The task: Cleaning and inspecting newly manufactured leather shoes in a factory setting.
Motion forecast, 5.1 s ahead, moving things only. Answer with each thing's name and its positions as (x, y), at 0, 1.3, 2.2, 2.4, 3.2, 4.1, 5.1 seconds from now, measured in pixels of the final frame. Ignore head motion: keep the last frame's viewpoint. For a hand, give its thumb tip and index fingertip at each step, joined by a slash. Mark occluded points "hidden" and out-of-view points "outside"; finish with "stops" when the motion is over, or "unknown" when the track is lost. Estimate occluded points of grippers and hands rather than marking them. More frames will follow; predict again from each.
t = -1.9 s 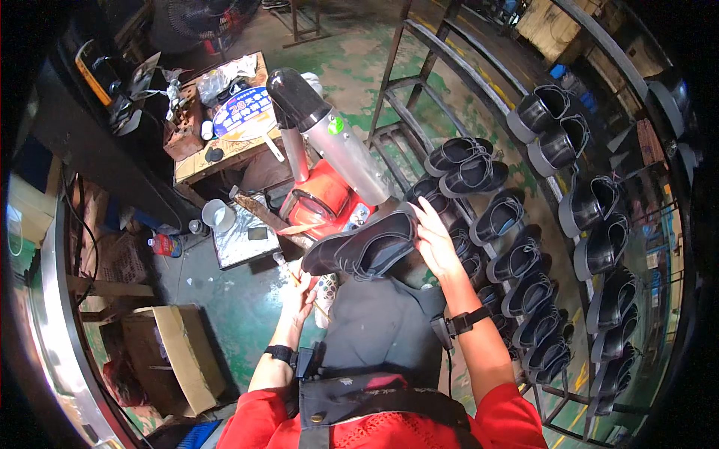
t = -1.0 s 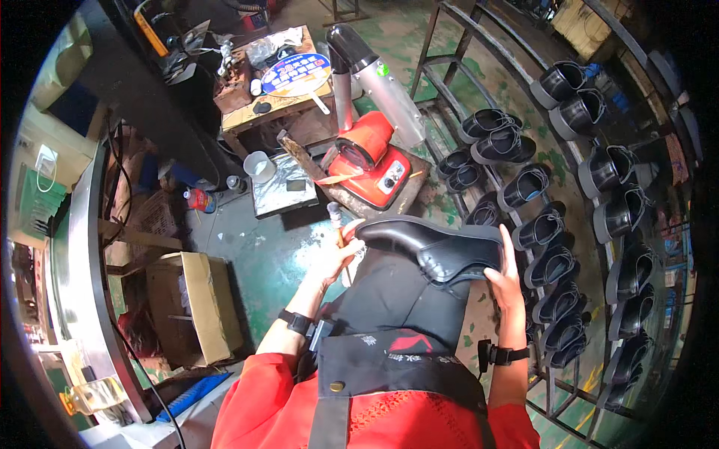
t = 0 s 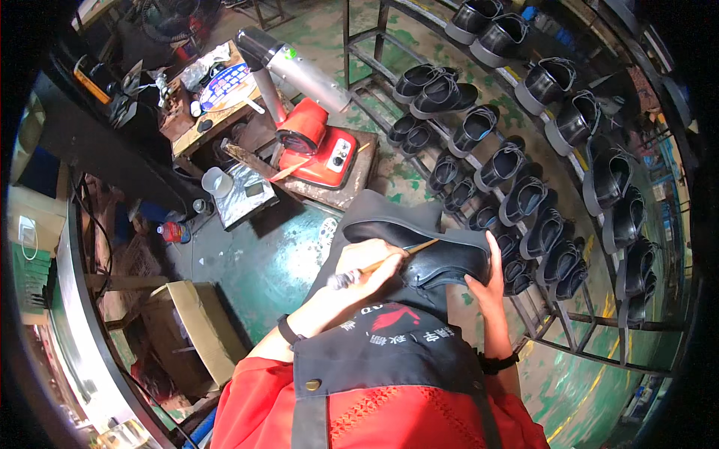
black leather shoe: (425, 254) (434, 223) (470, 167) (564, 102) hidden hidden hidden
thin wooden brush: (384, 262) (357, 206) (412, 292) (397, 260) hidden hidden (344, 218)
left hand: (392, 259)/(400, 258) (366, 204)/(366, 195) (406, 301)/(407, 293) (397, 282)/(402, 272) (385, 211)/(392, 210) (383, 165)/(391, 168) (328, 182)/(349, 184)
right hand: (467, 280)/(490, 233) (473, 272)/(444, 267) (496, 243)/(460, 234) (544, 203)/(533, 178) unknown

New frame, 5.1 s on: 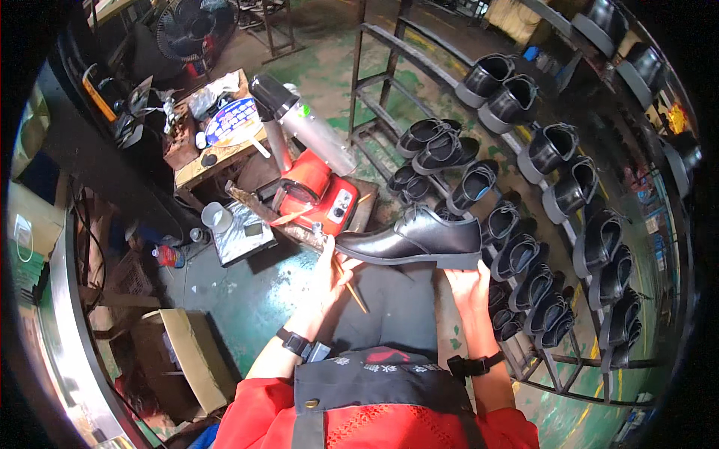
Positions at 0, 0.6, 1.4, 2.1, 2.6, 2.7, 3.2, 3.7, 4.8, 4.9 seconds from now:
black leather shoe: (413, 239) (387, 196) (355, 219) (367, 220) (371, 206) (368, 205) (374, 207) (383, 195) (394, 276) (400, 280)
thin wooden brush: (343, 275) (332, 242) (305, 271) (314, 269) (318, 252) (316, 252) (318, 246) (318, 231) (293, 264) (271, 264)
left hand: (329, 239)/(349, 242) (314, 213)/(330, 212) (295, 250)/(307, 247) (306, 247)/(314, 236) (316, 233)/(320, 222) (315, 232)/(319, 222) (324, 230)/(322, 216) (333, 220)/(325, 201) (302, 267)/(307, 259) (290, 261)/(304, 256)
right hand: (480, 260)/(466, 246) (449, 203)/(435, 200) (411, 205)/(405, 193) unknown

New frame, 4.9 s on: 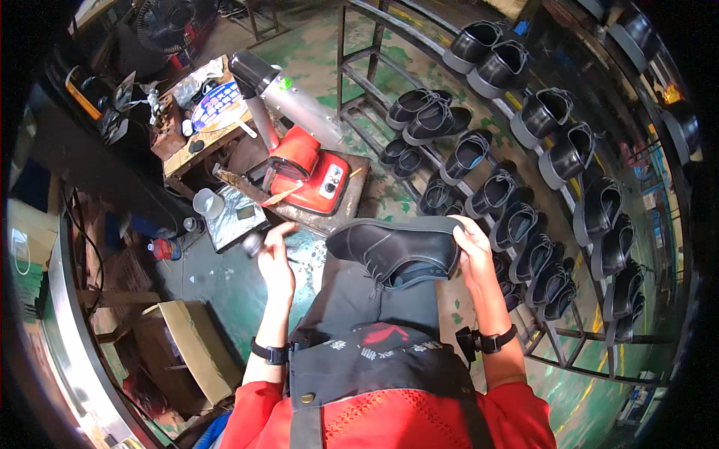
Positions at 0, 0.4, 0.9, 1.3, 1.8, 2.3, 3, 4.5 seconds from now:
black leather shoe: (397, 249) (398, 262) (404, 267) (407, 264) (423, 245) (444, 240) hidden hidden
thin wooden brush: (263, 241) (396, 307) (326, 276) (285, 282) (316, 258) (345, 228) (351, 239) (375, 256)
left hand: (282, 236)/(296, 231) (407, 305)/(415, 300) (333, 270)/(341, 271) (292, 269)/(303, 271) (343, 232)/(359, 232) (370, 216)/(382, 233) (373, 219)/(391, 215) (379, 246)/(387, 237)
right hand: (456, 229)/(449, 217) (462, 259)/(457, 245) (472, 270)/(464, 255) (479, 267)/(464, 257) (483, 281)/(469, 264) (477, 318)/(473, 294) unknown

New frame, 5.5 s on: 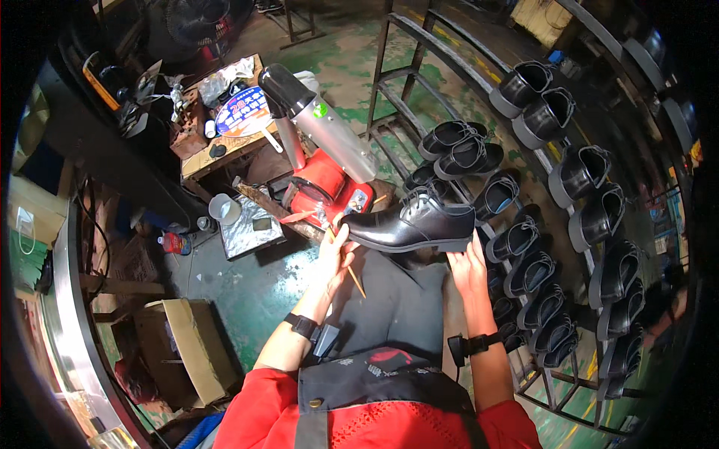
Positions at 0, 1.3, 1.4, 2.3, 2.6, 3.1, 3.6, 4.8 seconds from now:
black leather shoe: (410, 224) (361, 218) (356, 221) (383, 216) (389, 210) (388, 201) (386, 224) (442, 290)
thin wooden brush: (344, 258) (313, 273) (308, 276) (327, 263) (324, 245) (318, 238) (314, 255) (356, 249)
left hand: (344, 227)/(344, 219) (303, 249)/(303, 239) (297, 254)/(296, 243) (328, 244)/(318, 225) (336, 232)/(323, 210) (340, 232)/(324, 209) (334, 257)/(317, 233) (374, 259)/(380, 245)
right hand: (470, 243)/(470, 225) (419, 213)/(419, 197) (411, 215)/(411, 197) (448, 216)/(447, 194) (454, 210)/(449, 196) (460, 188)/(445, 174) (454, 225)/(449, 181) (467, 348)/(471, 321)

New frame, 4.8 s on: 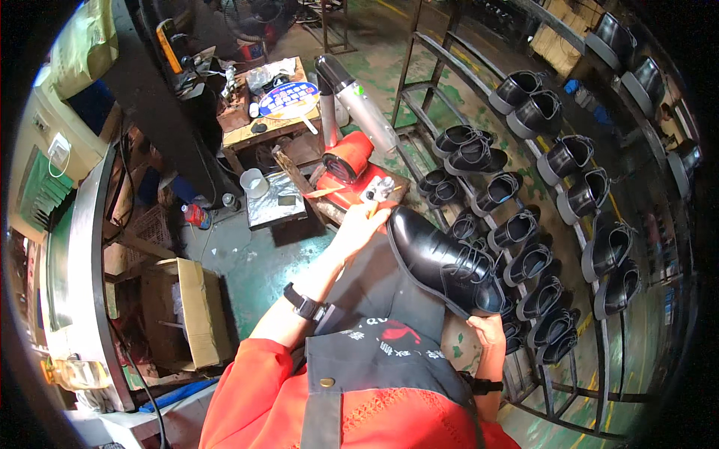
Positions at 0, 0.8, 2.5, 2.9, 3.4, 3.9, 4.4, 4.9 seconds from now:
black leather shoe: (446, 263) (515, 188) hidden hidden hidden hidden hidden hidden
black leather shoe: (610, 43) (610, 43) (594, 63) (469, 228) (417, 210) (408, 197) (405, 190) (410, 178)
thin wooden brush: (374, 204) (412, 210) (391, 265) (414, 281) (382, 264) (378, 245) (390, 244) (401, 223)
left hand: (388, 212)/(395, 205) (430, 224)/(434, 202) (406, 261)/(414, 269) (408, 244)/(428, 249) (386, 239)/(390, 231) (377, 223)/(384, 218) (377, 207)/(397, 205) (384, 188)/(406, 186)
right hand: (468, 325)/(472, 301) (509, 268)/(529, 243) (570, 110)/(593, 109) (439, 272)/(457, 277) (435, 273)/(442, 263) (428, 278)/(428, 269) stops

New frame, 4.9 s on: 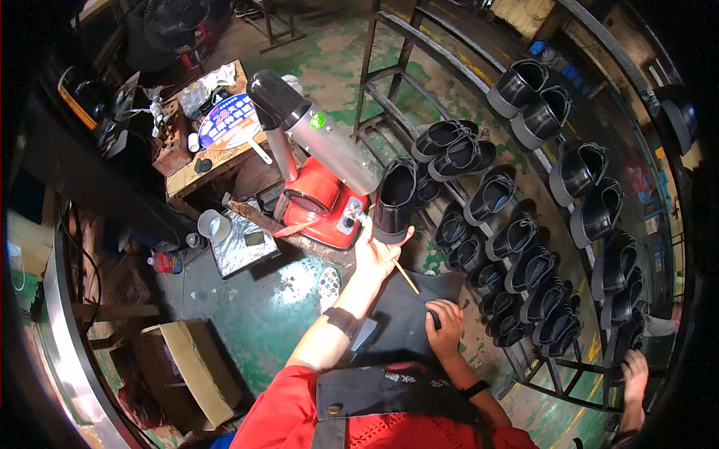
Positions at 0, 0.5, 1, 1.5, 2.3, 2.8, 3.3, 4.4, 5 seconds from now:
black leather shoe: (394, 202) (389, 201) (391, 217) (392, 199) (420, 237) (440, 218) (434, 222) (445, 328) (447, 329)
thin wooden brush: (391, 257) (388, 262) (383, 283) (392, 261) (379, 292) (380, 304) (368, 306) (436, 358) (409, 341)
left hand: (365, 218)/(390, 211) (359, 225)/(379, 217) (355, 245)/(375, 246) (361, 224)/(381, 221) (380, 269)/(394, 255) (389, 279)/(403, 271) (364, 273)/(382, 271) (439, 363)/(446, 355) (410, 340)/(417, 338)
right hand: (430, 314)/(431, 305) (430, 314)/(430, 306) (430, 315)/(430, 306) (430, 316)/(429, 308) (469, 280)/(452, 265) (441, 237)/(438, 233) (406, 243)/(405, 234) (429, 350)/(429, 340) (432, 351)/(436, 340)

